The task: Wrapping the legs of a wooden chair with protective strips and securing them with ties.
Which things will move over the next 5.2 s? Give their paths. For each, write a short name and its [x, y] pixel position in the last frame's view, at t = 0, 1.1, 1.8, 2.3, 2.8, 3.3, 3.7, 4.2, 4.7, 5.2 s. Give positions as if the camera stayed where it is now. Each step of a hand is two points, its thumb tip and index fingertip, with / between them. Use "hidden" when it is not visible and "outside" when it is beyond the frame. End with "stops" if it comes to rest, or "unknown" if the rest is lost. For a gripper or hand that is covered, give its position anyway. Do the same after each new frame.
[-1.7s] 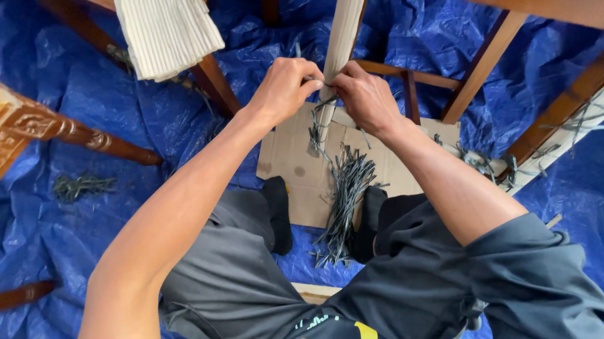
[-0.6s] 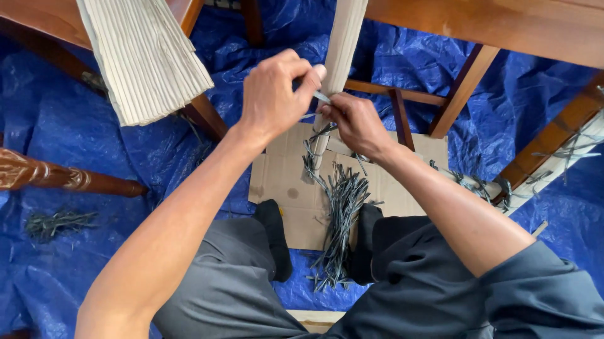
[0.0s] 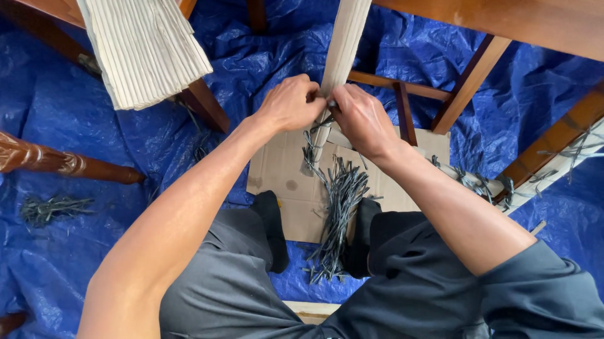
dark grey plastic tie: [330, 103] [318, 105] [313, 95] [314, 96] [317, 93] [319, 95] [317, 100] stops
left hand: [323, 99]/[317, 103] [310, 73]/[305, 79] [320, 90]/[308, 91] [297, 78]/[290, 81] [326, 82]/[316, 83] [319, 102]/[321, 94] [320, 103]/[317, 97] [320, 88]/[320, 100] [318, 89]/[322, 94] [308, 85]/[310, 90]
right hand: [334, 111]/[334, 102] [345, 109]/[347, 107] [325, 104]/[326, 97] [331, 99]/[327, 98] [324, 102]/[324, 96] [322, 100]/[328, 99] [329, 105]/[326, 96] [326, 103]/[330, 97] [325, 104]/[329, 97] [329, 110]/[335, 105]

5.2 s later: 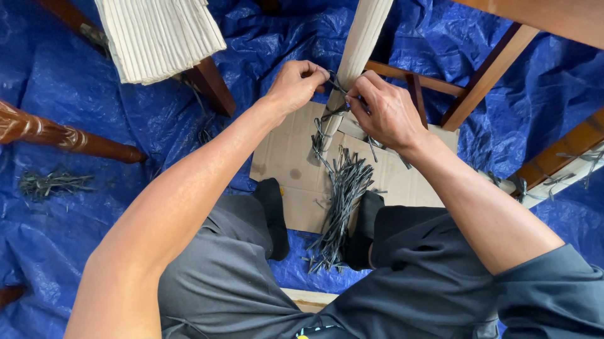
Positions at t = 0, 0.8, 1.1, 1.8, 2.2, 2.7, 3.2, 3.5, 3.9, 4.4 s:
dark grey plastic tie: hidden hidden hidden hidden hidden hidden [331, 165] [380, 183] [418, 66] [393, 46]
left hand: [327, 73]/[328, 78] [321, 69]/[321, 76] [321, 69]/[320, 75] [288, 169]/[284, 165] [324, 178]/[321, 168] [323, 174]/[317, 162] [330, 169]/[332, 160] [383, 181]/[385, 177] [422, 60]/[416, 30] [307, 36]/[307, 30]
right hand: [349, 100]/[356, 95] [356, 104]/[360, 101] [359, 105]/[364, 102] [407, 97]/[413, 89] [417, 104]/[422, 98] [414, 112]/[417, 108] [416, 111]/[418, 107] [416, 103]/[419, 100] [444, 56]/[410, 76] [409, 66]/[399, 71]

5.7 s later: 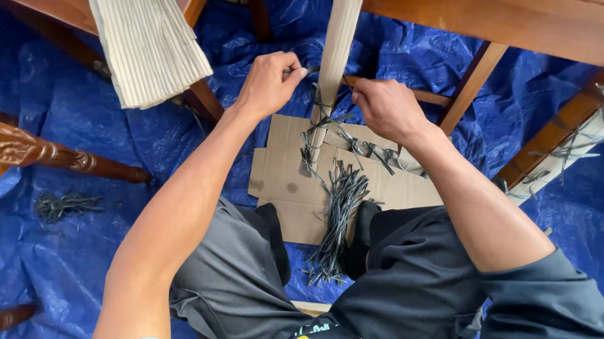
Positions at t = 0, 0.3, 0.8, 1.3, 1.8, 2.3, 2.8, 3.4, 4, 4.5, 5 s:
dark grey plastic tie: [330, 77] [325, 77] [324, 73] [322, 70] [326, 67] [323, 78] [322, 79] [327, 72] [322, 66] [341, 61] [319, 55]
left hand: [304, 69]/[295, 74] [319, 76]/[312, 68] [317, 80]/[320, 71] [324, 66]/[317, 69] [326, 85]/[321, 85] [319, 39]/[314, 57] [319, 72]/[319, 68] [328, 61]/[331, 72] [292, 42]/[294, 46] [328, 62]/[327, 57] [320, 54]/[314, 56]
right hand: [356, 94]/[358, 96] [335, 84]/[338, 80] [324, 78]/[328, 76] [335, 75]/[333, 69] [335, 73]/[336, 68] [329, 72]/[331, 73] [329, 79]/[330, 72] [334, 79]/[334, 71] [343, 85]/[346, 84] [334, 57]/[339, 56] [330, 69]/[332, 63]

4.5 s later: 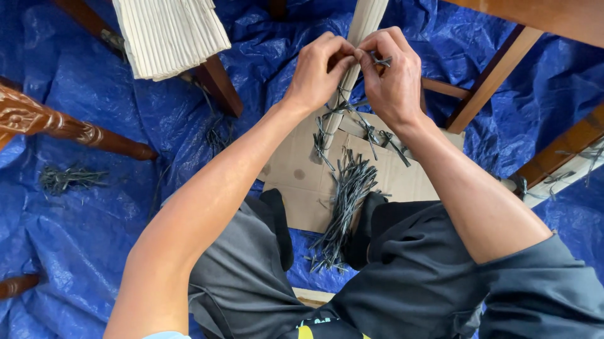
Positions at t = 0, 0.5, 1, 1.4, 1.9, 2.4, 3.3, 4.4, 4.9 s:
dark grey plastic tie: [366, 57] [344, 48] [346, 55] [351, 53] [347, 65] [352, 62] [358, 66] [365, 60] [365, 60]
left hand: [353, 56]/[352, 50] [345, 47]/[339, 49] [351, 62]/[341, 64] [352, 39]/[351, 43] [346, 66]/[347, 55] [348, 65]/[343, 56] [348, 62]/[347, 54] unknown
right hand: [361, 51]/[367, 50] [354, 63]/[357, 57] [353, 58]/[358, 54] [350, 65]/[354, 60] [352, 67]/[353, 60] [356, 64]/[358, 55] [361, 70]/[365, 62] [446, 95]/[458, 91] [463, 101]/[473, 99]

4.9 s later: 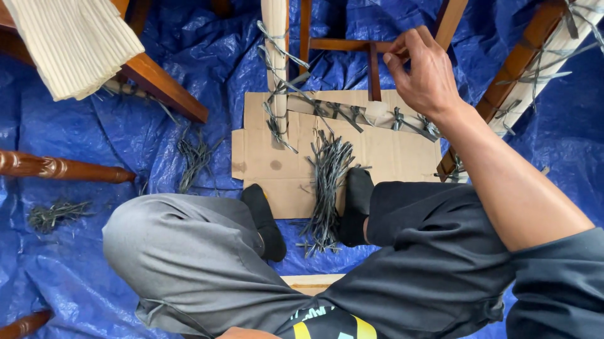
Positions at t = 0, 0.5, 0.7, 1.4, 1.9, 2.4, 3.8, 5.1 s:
dark grey plastic tie: hidden hidden hidden hidden [354, 174] [354, 52] [271, 10] [249, 12]
right hand: [389, 54]/[398, 50] [400, 57]/[408, 54] [408, 56]/[417, 53] [418, 65]/[424, 61] [418, 63]/[427, 64] [368, 32]/[352, 51] [308, 10]/[306, 11] [259, 6]/[258, 1]

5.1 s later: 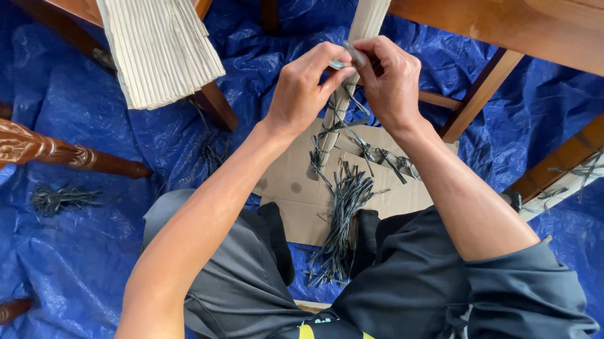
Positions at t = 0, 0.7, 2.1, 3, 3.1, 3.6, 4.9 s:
dark grey plastic tie: [347, 57] [347, 59] [354, 52] [382, 36] [376, 33] [354, 51] [367, 39]
left hand: [351, 70]/[343, 55] [337, 38]/[350, 29] [305, 18]/[312, 28] [369, 47]/[355, 50] [366, 45]/[353, 50] [353, 38]/[345, 44] [353, 51]/[358, 36]
right hand: [356, 51]/[357, 46] [357, 59]/[348, 50] [376, 70]/[380, 71] [374, 40]/[385, 38] [370, 47]/[380, 44] [358, 53]/[367, 50] [368, 38]/[369, 37]

